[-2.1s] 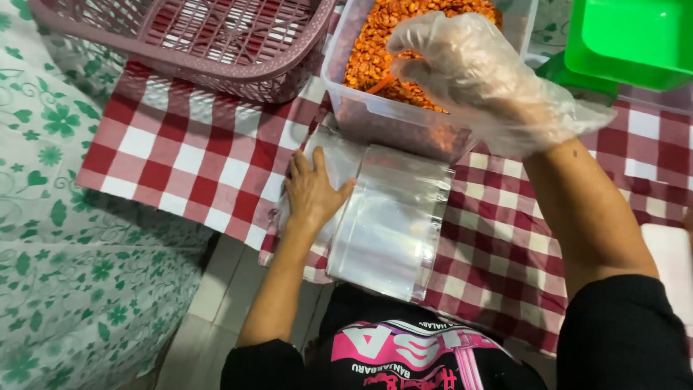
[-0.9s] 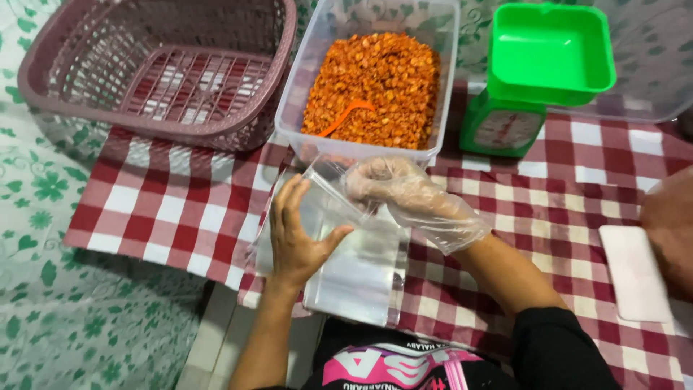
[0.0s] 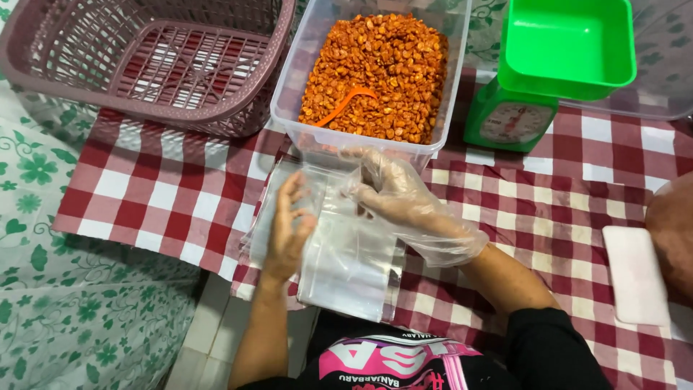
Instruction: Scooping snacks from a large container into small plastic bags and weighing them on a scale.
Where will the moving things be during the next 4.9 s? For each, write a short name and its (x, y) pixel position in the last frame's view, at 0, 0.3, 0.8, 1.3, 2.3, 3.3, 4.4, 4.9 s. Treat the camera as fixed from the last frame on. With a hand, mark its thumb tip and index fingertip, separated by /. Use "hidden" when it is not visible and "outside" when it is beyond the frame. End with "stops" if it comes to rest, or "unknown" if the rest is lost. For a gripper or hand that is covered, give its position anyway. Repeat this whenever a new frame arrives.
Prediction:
small clear plastic bag: (321, 195) (219, 215) (302, 201) (421, 148) (392, 131) (394, 132) (379, 143) (398, 154)
left hand: (317, 215)/(299, 170) (217, 230)/(175, 187) (338, 227)/(294, 172) (432, 184)/(425, 121) (409, 150)/(399, 140) (398, 144)/(397, 148) (403, 157)/(391, 177) (400, 158)/(381, 179)
right hand: (352, 193)/(338, 158) (327, 199)/(319, 171) (347, 200)/(319, 194) (450, 118)/(447, 107) (391, 146)/(393, 142) (398, 139)/(400, 141) (400, 150)/(389, 151) (426, 147)/(421, 121)

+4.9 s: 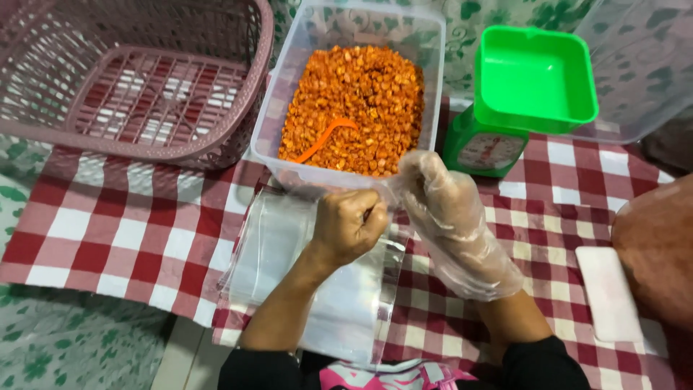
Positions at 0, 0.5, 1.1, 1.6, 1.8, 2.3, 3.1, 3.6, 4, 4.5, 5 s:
small clear plastic bag: (381, 197) (361, 191) (394, 178) (419, 222) (418, 224) (402, 252) (376, 251) (357, 244) (365, 268) (353, 254) (458, 334)
left hand: (384, 201)/(365, 222) (364, 198)/(359, 224) (420, 207)/(394, 149) (430, 268)/(421, 175) (387, 279)/(402, 188) (369, 313)/(398, 216) (318, 275)/(355, 227) (303, 238)/(300, 235) (360, 339)/(365, 214) (360, 276)/(365, 209) (449, 353)/(484, 287)
right hand: (409, 189)/(404, 166) (388, 224)/(372, 196) (403, 214)/(401, 203) (421, 246)/(444, 249) (451, 252)/(428, 243) (432, 270)/(431, 258) (424, 286)/(400, 278) (418, 282)/(407, 278) (388, 302)/(383, 296) (404, 296)/(386, 277) (479, 170)/(460, 165)

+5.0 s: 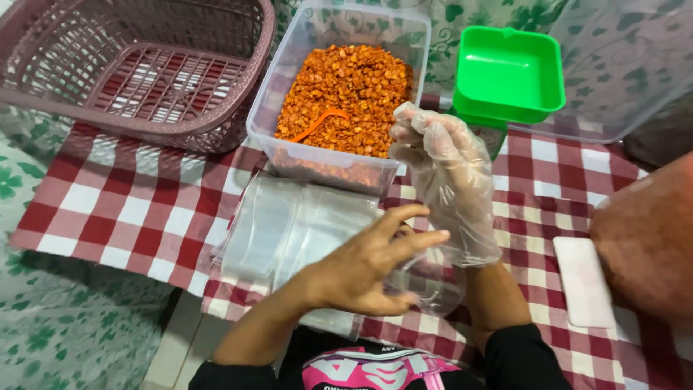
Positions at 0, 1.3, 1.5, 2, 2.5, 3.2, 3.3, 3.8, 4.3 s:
small clear plastic bag: (422, 280) (436, 284) (424, 267) (429, 266) (431, 278) (221, 115) (209, 105) (208, 119) (204, 115)
orange plastic scoop: (321, 120) (321, 120) (321, 120) (321, 120) (321, 120) (321, 120) (321, 120) (308, 142) (334, 108)
left hand: (415, 300)/(444, 235) (425, 316)/(461, 249) (420, 298)/(458, 239) (426, 297)/(447, 243) (428, 311)/(445, 254) (248, 112)/(208, 48) (243, 108)/(219, 57) (251, 136)/(197, 64) (241, 138)/(182, 68)
right hand: (435, 125)/(420, 122) (539, 110)/(490, 73) (528, 110)/(482, 74) (506, 117)/(473, 84) (477, 119)/(469, 127) (385, 129)/(384, 136) (347, 118)/(342, 119) (292, 136)/(271, 137) (301, 109)/(301, 100)

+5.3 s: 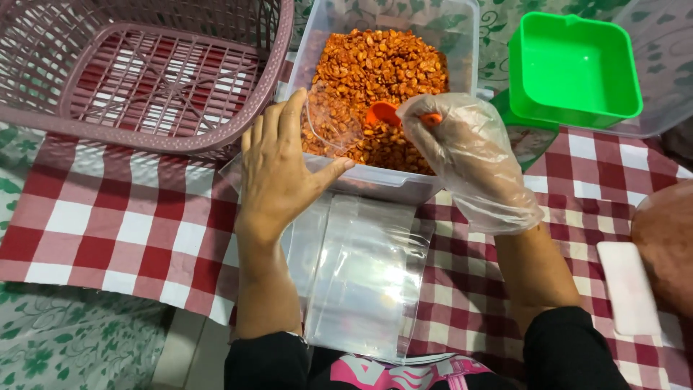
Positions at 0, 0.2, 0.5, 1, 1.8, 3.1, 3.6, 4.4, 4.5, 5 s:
small clear plastic bag: (314, 132) (317, 131) (314, 128) (310, 125) (315, 129) (305, 128) (294, 125) (312, 123) (312, 122) (318, 125)
orange plastic scoop: (401, 115) (397, 133) (377, 51) (385, 82) (402, 103) (354, 108) (410, 72) (384, 111) (385, 118) (390, 137)
left hand: (357, 166)/(300, 89) (356, 163)/(301, 89) (350, 160)/(293, 90) (342, 160)/(287, 89) (350, 163)/(295, 90) (335, 136)/(290, 80) (327, 134)/(285, 78) (344, 140)/(292, 83) (344, 139)/(295, 82) (345, 144)/(298, 87)
right hand: (404, 125)/(404, 130) (405, 134)/(401, 146) (391, 67)/(377, 58) (393, 109)/(400, 112) (423, 76)/(410, 82) (373, 156)/(368, 153) (429, 87)/(417, 73) (397, 120)/(387, 110) (396, 135)/(386, 124) (414, 123)/(396, 130)

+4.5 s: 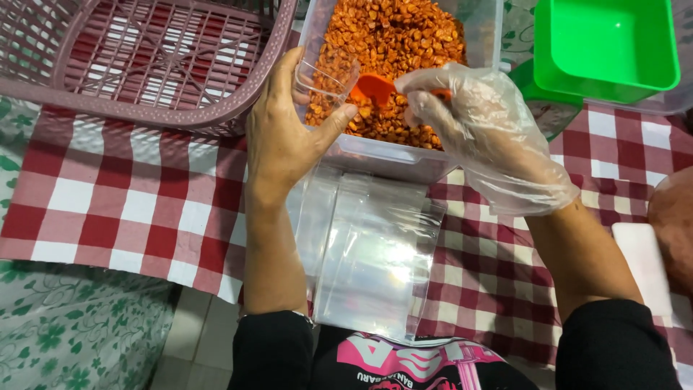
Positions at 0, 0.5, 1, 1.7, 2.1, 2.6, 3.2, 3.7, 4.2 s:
small clear plastic bag: (316, 92) (323, 96) (322, 98) (329, 92) (329, 93) (326, 92) (285, 97) (333, 97) (330, 101)
orange plastic scoop: (394, 89) (401, 110) (418, 76) (391, 52) (382, 76) (396, 53) (471, 38) (442, 67) (454, 83)
left hand: (351, 111)/(298, 47) (352, 117)/(301, 52) (355, 118)/(300, 52) (358, 113)/(301, 44) (354, 110)/(303, 45) (352, 108)/(303, 38) (336, 125)/(250, 28) (361, 117)/(320, 50) (360, 115)/(313, 48)
right hand: (410, 105)/(399, 92) (431, 91)/(409, 100) (473, 47)/(459, 51) (441, 86)/(407, 77) (393, 162)/(379, 125) (421, 143)/(415, 115) (463, 108)/(470, 57) (435, 113)/(437, 73) (463, 67)/(461, 72)

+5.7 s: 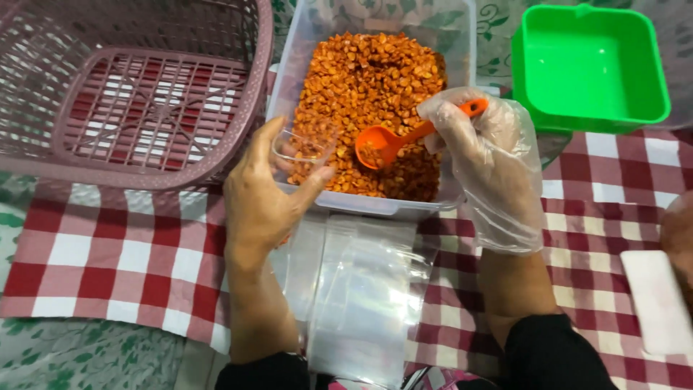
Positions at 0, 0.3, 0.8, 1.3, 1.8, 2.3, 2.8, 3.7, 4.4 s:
small clear plastic bag: (298, 160) (306, 161) (312, 159) (298, 151) (288, 149) (295, 146) (302, 145) (315, 156) (312, 158)
orange plastic scoop: (409, 135) (425, 131) (408, 119) (347, 150) (357, 132) (358, 159) (373, 167) (398, 124) (386, 146)
left hand: (330, 175)/(283, 118) (336, 178)/(287, 122) (341, 175)/(288, 117) (327, 167)/(270, 112) (323, 163)/(266, 108) (327, 163)/(271, 106) (328, 168)/(276, 110) (345, 178)/(295, 116) (338, 179)/(290, 119)
right hand: (435, 112)/(423, 117) (449, 112)/(441, 114) (447, 138)/(448, 126) (366, 194)/(363, 204) (368, 146)/(361, 135) (374, 169)/(371, 167) (399, 157)/(386, 157) (423, 173)/(412, 166) (401, 194)/(396, 189)

